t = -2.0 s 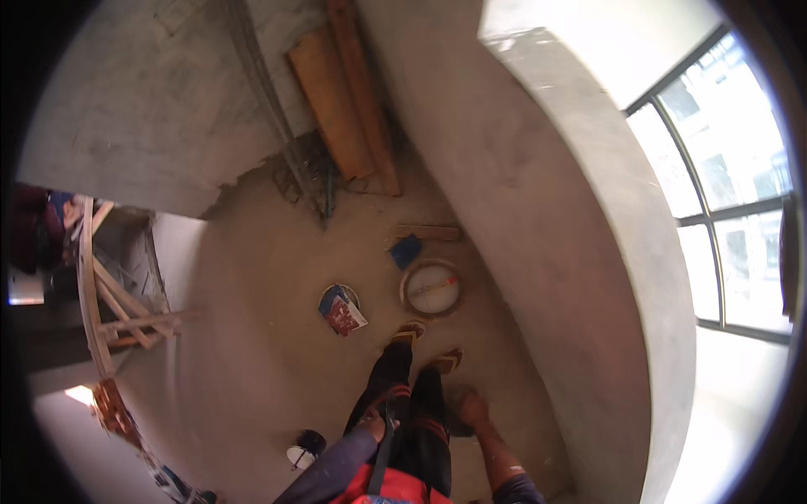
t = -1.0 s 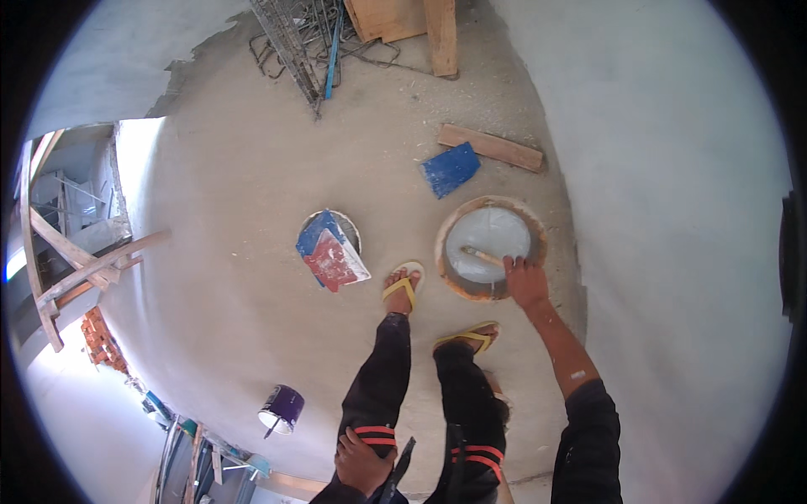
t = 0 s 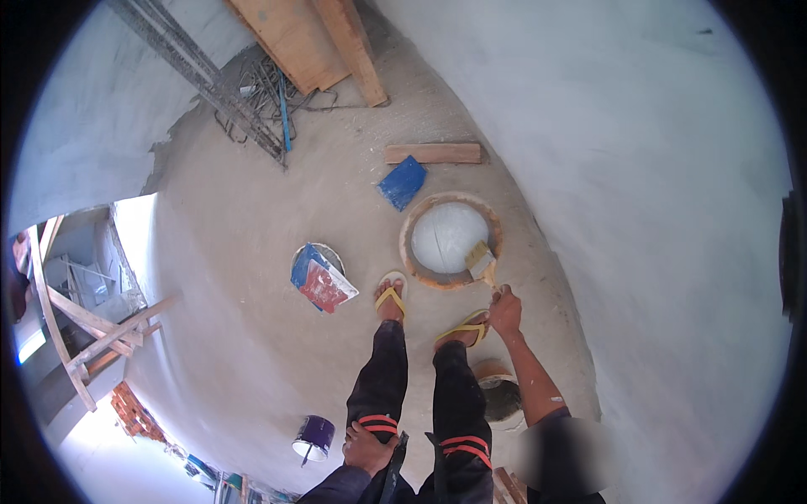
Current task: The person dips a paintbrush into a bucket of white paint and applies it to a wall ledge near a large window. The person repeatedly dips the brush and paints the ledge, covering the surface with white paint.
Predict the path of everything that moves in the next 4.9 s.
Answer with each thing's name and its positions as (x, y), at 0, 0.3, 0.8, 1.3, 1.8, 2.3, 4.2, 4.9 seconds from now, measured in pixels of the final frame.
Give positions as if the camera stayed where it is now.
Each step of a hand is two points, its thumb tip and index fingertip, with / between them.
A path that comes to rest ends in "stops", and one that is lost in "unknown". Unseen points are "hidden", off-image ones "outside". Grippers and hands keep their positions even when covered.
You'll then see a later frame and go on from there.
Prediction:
wooden paintbrush with red tip: (485, 271) (481, 284) (471, 304) (478, 304) (497, 388) (465, 482) outside outside
orange bucket of white paint: (450, 241) (450, 241) (450, 241) (450, 241) (458, 274) (539, 386) (502, 377) (502, 377)
bucket of dark cement: (499, 396) (499, 396) (499, 396) (499, 396) (499, 396) (499, 396) (491, 401) (451, 294)
left hand: (398, 440)/(352, 425) (400, 433)/(357, 411) (385, 367)/(367, 341) (416, 225)/(416, 226) (451, 270)/(453, 269) (550, 390)/(547, 390) (476, 408)/(473, 393) (426, 323)/(425, 318)
right hand: (494, 294)/(498, 291) (489, 306)/(482, 312) (473, 330)/(473, 324) (477, 341)/(466, 335) (490, 418)/(483, 406) (451, 500)/(445, 490) outside outside

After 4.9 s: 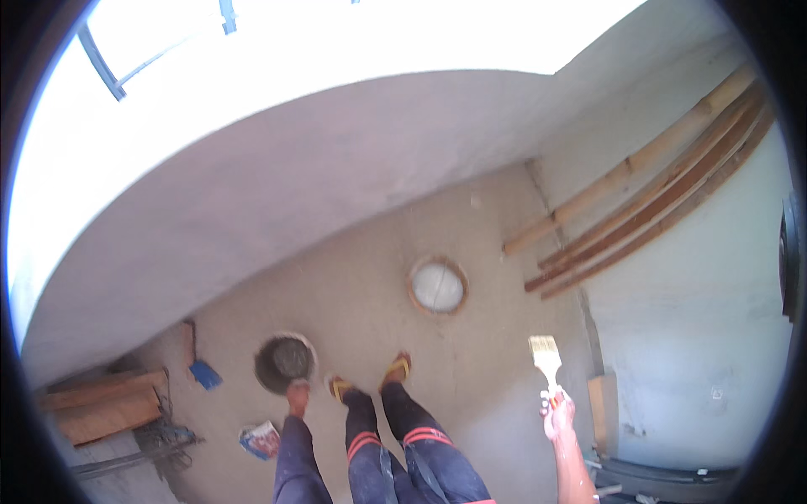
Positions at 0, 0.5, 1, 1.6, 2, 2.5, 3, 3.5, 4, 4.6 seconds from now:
wooden paintbrush with red tip: (549, 367) (525, 373) (593, 221) hidden hidden hidden hidden hidden hidden hidden
left hand: (306, 386)/(304, 385) (268, 341)/(269, 339) (221, 249)/(231, 250) (203, 244)/(221, 250) (198, 240)/(216, 248) (207, 240)/(224, 247) (209, 231)/(225, 239) (214, 238)/(230, 246) (222, 241)/(237, 248) (223, 232)/(232, 244)
right hand: (560, 387)/(551, 390) (531, 386)/(524, 388) (604, 289)/(599, 278) unknown

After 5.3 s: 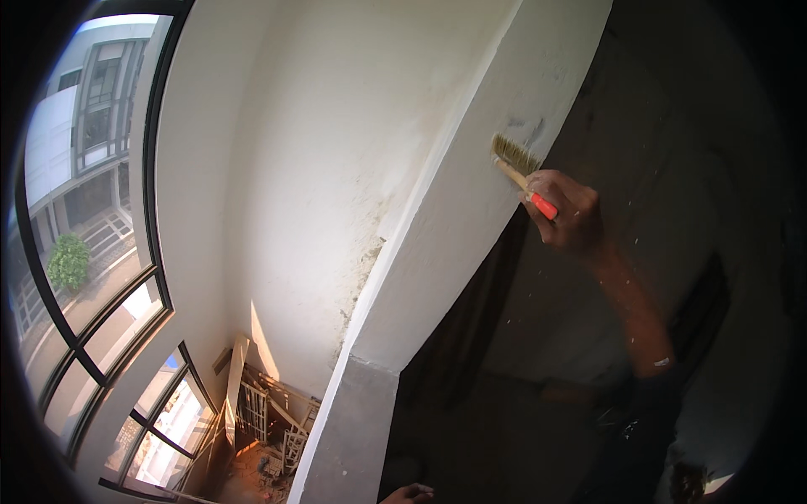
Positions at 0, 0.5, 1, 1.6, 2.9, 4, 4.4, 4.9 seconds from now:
wooden paintbrush with red tip: (522, 175) (576, 89) (482, 239) (578, 74) (561, 105) (483, 184) (431, 236) (464, 220)
right hand: (527, 196)/(536, 190) (586, 90)/(595, 85) (494, 263)/(490, 261) (583, 81)/(591, 78) (562, 119)/(567, 111) (488, 189)/(496, 183) (429, 268)/(434, 268) (470, 222)/(479, 218)

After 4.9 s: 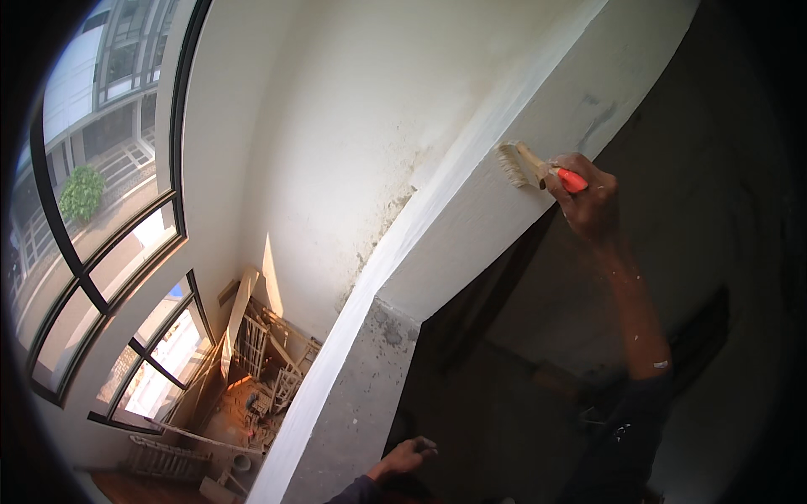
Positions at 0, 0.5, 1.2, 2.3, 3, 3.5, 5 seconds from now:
wooden paintbrush with red tip: (540, 170) (499, 223) (555, 201) (502, 399) (441, 448) (423, 431) (425, 436)
left hand: (435, 451)/(434, 447) (434, 454)/(432, 450) (429, 455)/(429, 450) (479, 432)/(499, 407) (563, 395)/(593, 397) outside outside
right hand: (546, 174)/(554, 172) (490, 260)/(486, 253) (560, 212)/(565, 198) (510, 403)/(510, 400) (444, 446)/(442, 445) (430, 429)/(429, 429) (428, 441)/(429, 440)

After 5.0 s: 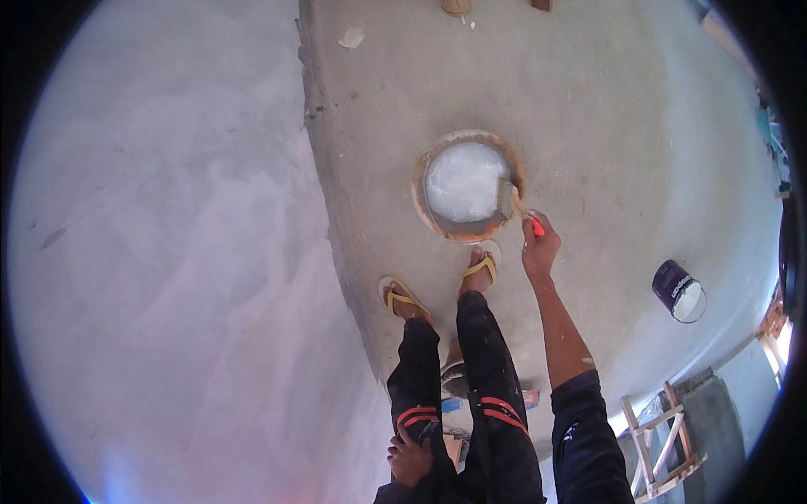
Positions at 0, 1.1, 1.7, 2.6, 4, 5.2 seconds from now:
wooden paintbrush with red tip: (517, 207) (676, 285) hidden hidden hidden hidden
left hand: (430, 441)/(396, 428) (385, 464)/(376, 423) outside outside outside outside
right hand: (526, 220)/(527, 213) (738, 327)/(726, 297) unknown

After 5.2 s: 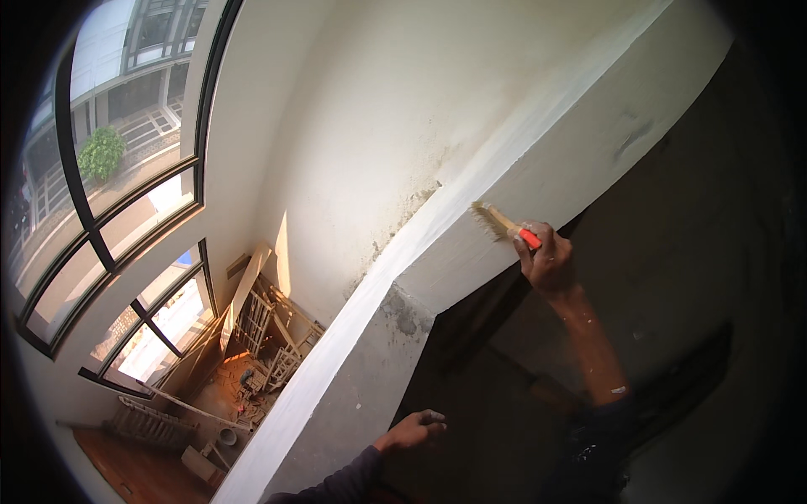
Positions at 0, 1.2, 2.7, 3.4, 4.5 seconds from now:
wooden paintbrush with red tip: (503, 226) (411, 299) (456, 294) (430, 313) (534, 252)
right hand: (512, 236)/(527, 227) (419, 317)/(420, 312) (447, 325)/(445, 324) (438, 335)/(438, 330) (528, 288)/(524, 287)

